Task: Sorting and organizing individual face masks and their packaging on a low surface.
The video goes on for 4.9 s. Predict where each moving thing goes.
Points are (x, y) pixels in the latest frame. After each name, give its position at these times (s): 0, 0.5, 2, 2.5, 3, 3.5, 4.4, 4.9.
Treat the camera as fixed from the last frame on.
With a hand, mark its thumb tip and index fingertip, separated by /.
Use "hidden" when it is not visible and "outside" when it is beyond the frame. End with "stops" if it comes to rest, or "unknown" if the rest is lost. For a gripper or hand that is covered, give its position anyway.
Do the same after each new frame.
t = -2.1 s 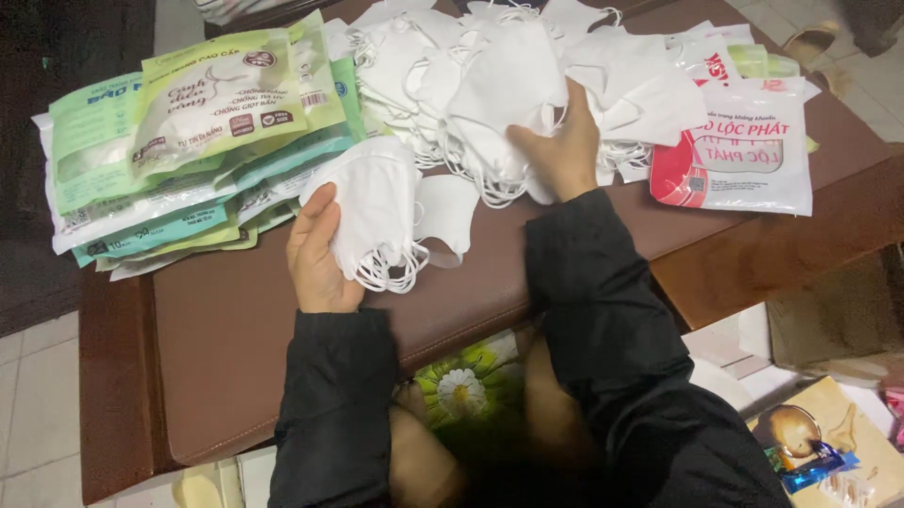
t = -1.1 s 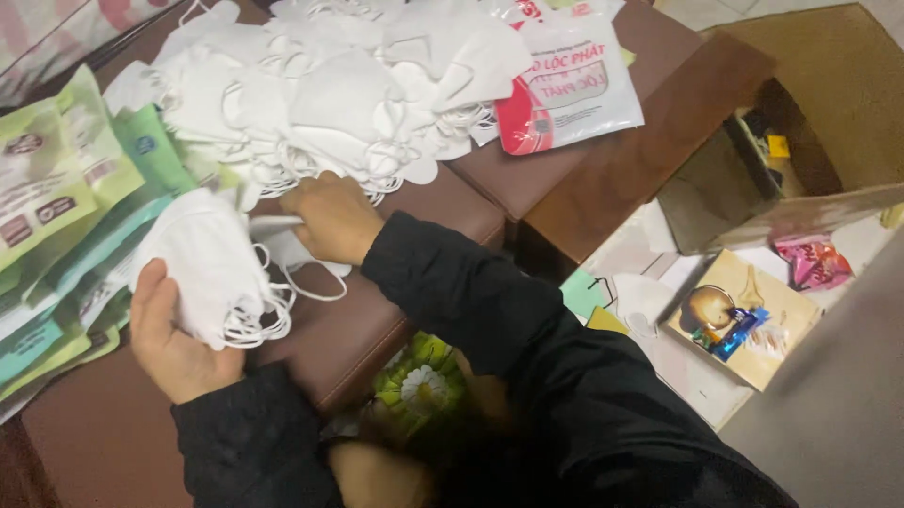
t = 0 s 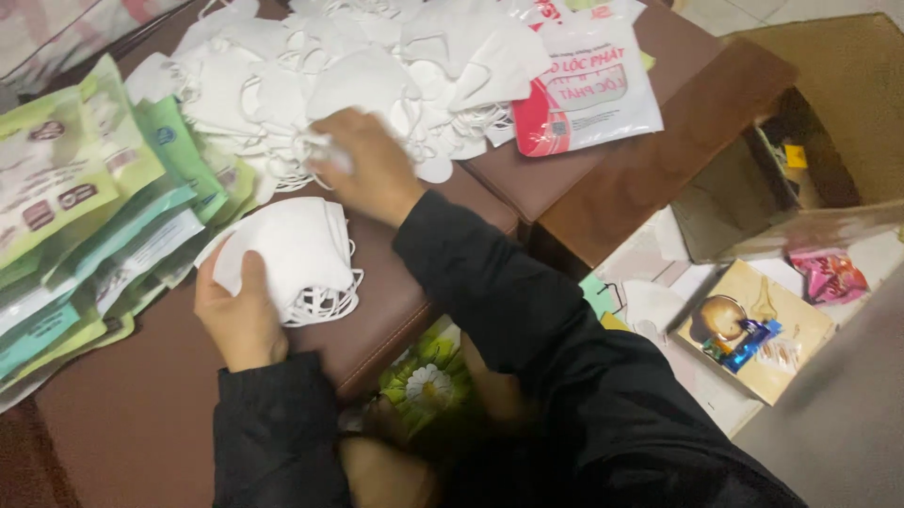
stack of white face masks: (290, 260) (294, 256) (289, 256) (302, 247) (294, 221) (305, 218) (276, 235) (277, 251)
white face mask: (356, 87) (354, 86) (278, 246) (289, 241) hidden hidden hidden hidden
white face mask: hidden hidden (362, 111) (353, 124) (280, 197) (303, 203) hidden hidden
white face mask: hidden hidden hidden hidden (355, 108) (364, 117) (266, 219) (267, 246)
left hand: (250, 254)/(223, 241) (257, 255)/(255, 239) (264, 251)/(180, 234) (283, 247)/(272, 229) (259, 204)/(274, 199) (265, 209)/(265, 205) (211, 244)/(225, 212) (242, 247)/(153, 238)
right hand: (309, 167)/(309, 128) (363, 110)/(359, 103) (309, 180)/(299, 145) (376, 134)/(370, 111) (300, 229)/(292, 205) (380, 131)/(404, 76) (292, 212)/(282, 155) (371, 121)/(381, 88)

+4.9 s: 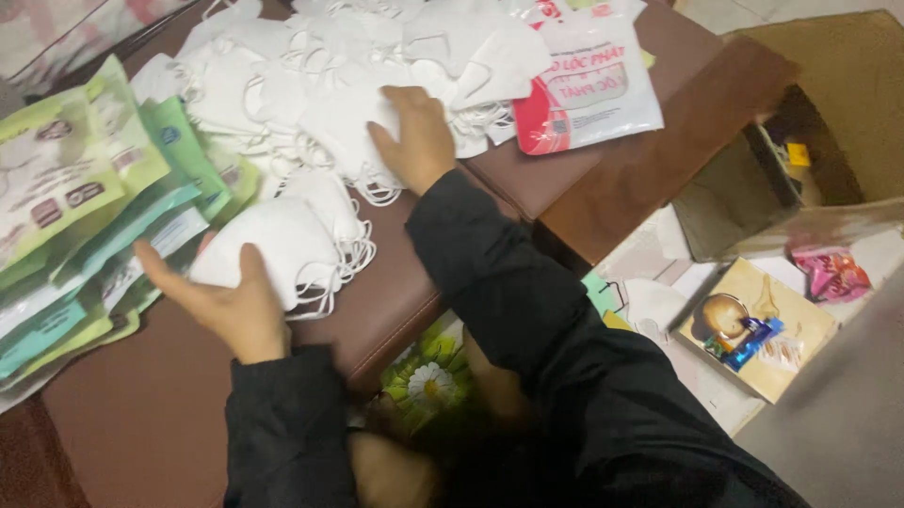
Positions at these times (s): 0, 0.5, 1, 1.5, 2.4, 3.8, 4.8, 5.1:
stack of white face masks: (275, 254) (296, 248) (292, 246) (288, 245) (281, 250) (272, 246) (292, 253) (285, 249)
white face mask: (266, 250) (286, 244) (284, 240) (279, 240) hidden hidden hidden hidden
white face mask: (346, 120) (346, 120) (361, 109) (340, 113) (278, 241) hidden hidden hidden
white face mask: hidden hidden hidden hidden (351, 118) (265, 240) hidden hidden
white face mask: hidden hidden hidden hidden hidden (357, 131) (303, 155) (276, 234)
left hand: (241, 251)/(152, 242) (267, 249)/(262, 235) (267, 251)/(262, 233) (253, 241)/(256, 232) (247, 249)/(209, 227) (248, 252)/(181, 228) (237, 242)/(244, 231) (255, 233)/(250, 224)
right hand: (370, 124)/(380, 91) (380, 136)/(394, 92) (379, 129)/(415, 62) (382, 88)/(380, 78) (365, 126)/(392, 66) (378, 141)/(389, 92) (318, 153)/(324, 113) (287, 244)/(279, 185)

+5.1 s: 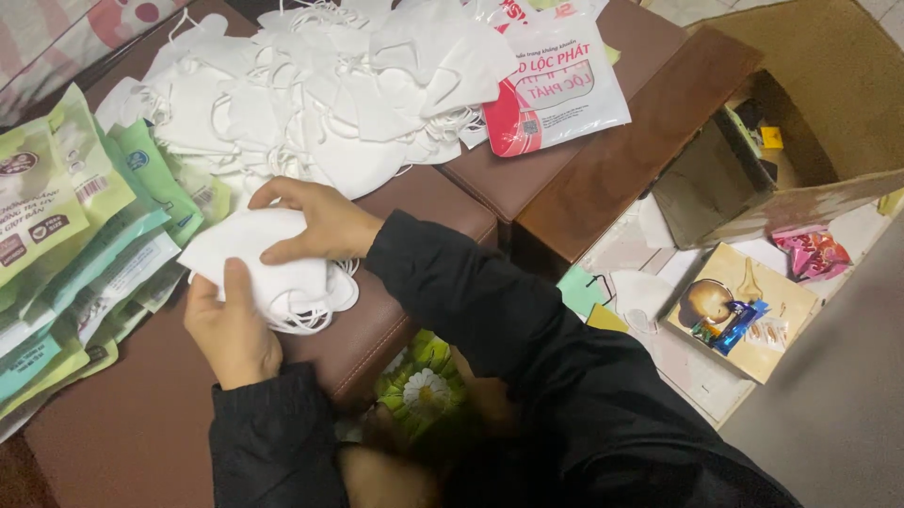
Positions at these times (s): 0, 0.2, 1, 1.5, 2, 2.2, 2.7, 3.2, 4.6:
stack of white face masks: (261, 268) (247, 269) (181, 275) (204, 270) (258, 265) (268, 268) (262, 256) (268, 252) (246, 261)
white face mask: (251, 254) (239, 260) (174, 269) (197, 263) (251, 257) hidden hidden hidden hidden
white face mask: hidden hidden (262, 227) (304, 134) (305, 167) hidden hidden hidden hidden
white face mask: hidden hidden hidden hidden (327, 98) (272, 171) (255, 239) (263, 235) hidden
white face mask: hidden hidden hidden hidden hidden hidden hidden (340, 127) (232, 242)
left hand: (229, 255)/(224, 245) (221, 266)/(183, 254) (157, 302)/(143, 284) (178, 291)/(163, 276) (228, 272)/(222, 254) (216, 255)/(228, 245) (226, 254)/(235, 259) (237, 257)/(240, 247) (225, 251)/(204, 235)
right hand: (262, 263)/(251, 204) (269, 218)/(268, 177) (246, 270)/(250, 189) (317, 131)/(337, 78) (347, 94)/(337, 64) (311, 141)/(305, 116) (322, 136)/(325, 109) (355, 132)/(388, 59) (249, 217)/(254, 173)

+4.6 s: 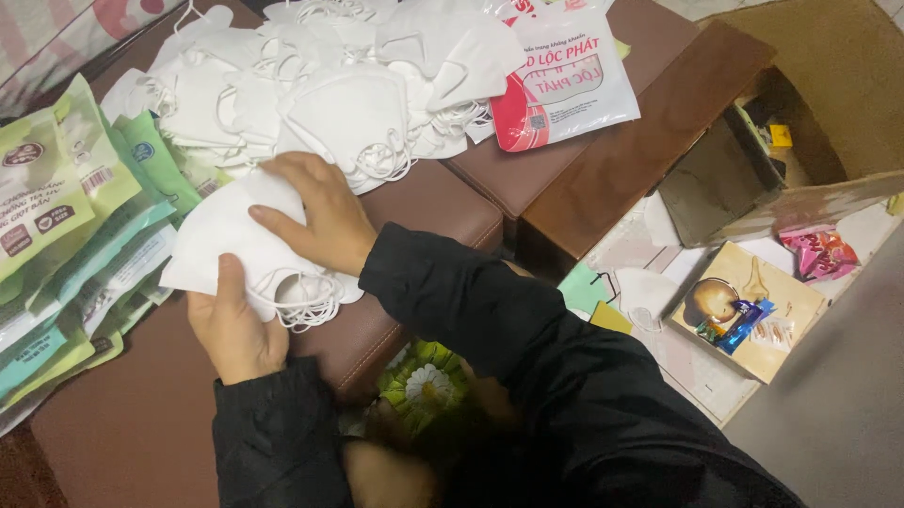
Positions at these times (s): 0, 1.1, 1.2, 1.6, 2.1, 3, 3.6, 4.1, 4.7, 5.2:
stack of white face masks: (251, 257) (265, 253) (266, 253) (269, 254) (269, 256) (261, 260) (259, 259) (284, 261) (295, 261) (294, 258)
white face mask: (237, 237) (257, 239) (258, 240) (261, 241) (261, 244) hidden hidden hidden hidden hidden
white face mask: (346, 116) (346, 116) (346, 116) (337, 115) (334, 119) (259, 254) (254, 249) (280, 251) (284, 253) (288, 250)
left hand: (230, 247)/(209, 230) (253, 258)/(238, 240) (256, 258)/(240, 240) (258, 257)/(242, 241) (256, 259)/(243, 242) (181, 262)/(218, 227) (226, 273)/(153, 252) (234, 274)/(203, 247) (271, 261)/(264, 246) (271, 260)/(263, 247)
right hand: (255, 213)/(259, 168) (323, 134)/(331, 100) (337, 136)/(354, 91) (349, 138)/(368, 84) (366, 119)/(359, 105) (282, 239)/(270, 233) (317, 159)/(317, 130) (362, 142)/(359, 129) (375, 132)/(386, 86) (370, 131)/(396, 62)

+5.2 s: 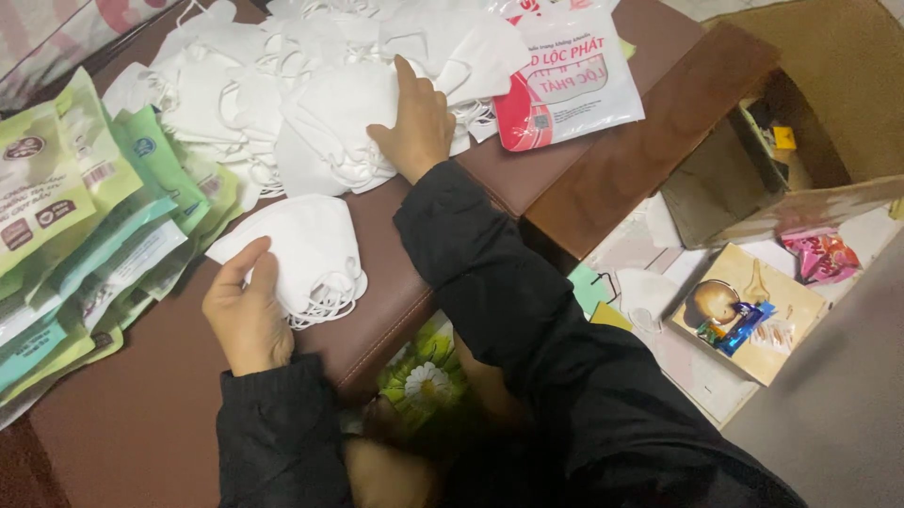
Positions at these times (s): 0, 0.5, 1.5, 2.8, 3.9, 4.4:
stack of white face masks: (294, 254) (293, 255) (280, 258) (264, 265) (275, 253) (274, 254)
white face mask: (350, 110) (352, 112) (262, 155) (249, 256) hidden hidden
white face mask: hidden hidden hidden (264, 177) (264, 238) (264, 241)
left hand: (271, 256)/(263, 242) (270, 255)/(263, 241) (219, 247)/(243, 241) (187, 259)/(209, 237) (207, 258)/(143, 259) (254, 257)/(243, 241)
right hand: (372, 127)/(399, 57) (373, 124)/(411, 55) (307, 150)/(300, 127) (315, 134)/(315, 123) (275, 204)/(275, 163) (312, 153)/(308, 129)

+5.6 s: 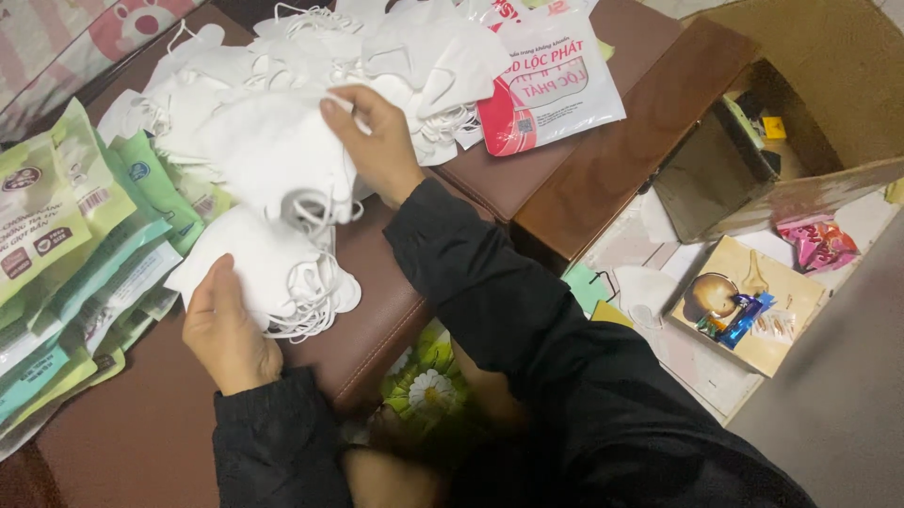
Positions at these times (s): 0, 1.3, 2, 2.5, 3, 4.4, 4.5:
stack of white face masks: (254, 271) (247, 267) (258, 271) (239, 274) (252, 268) (162, 283) (156, 285)
white face mask: (280, 148) (237, 260) hidden hidden hidden hidden hidden
white face mask: hidden (280, 169) (248, 247) (229, 261) (243, 255) hidden hidden
white face mask: hidden hidden (295, 145) (297, 166) (296, 155) (156, 275) (150, 277)
left hand: (228, 271)/(226, 260) (182, 274)/(194, 264) (175, 275)/(213, 253) (217, 269)/(175, 273) (229, 275)/(222, 263) (122, 310)/(113, 288) (115, 315)/(103, 293)
right hand: (322, 106)/(318, 103) (301, 144)/(290, 116) (272, 199)/(258, 175) (316, 162)/(313, 136) (326, 146)/(328, 144) (276, 299)/(255, 218) (278, 301)/(253, 218)

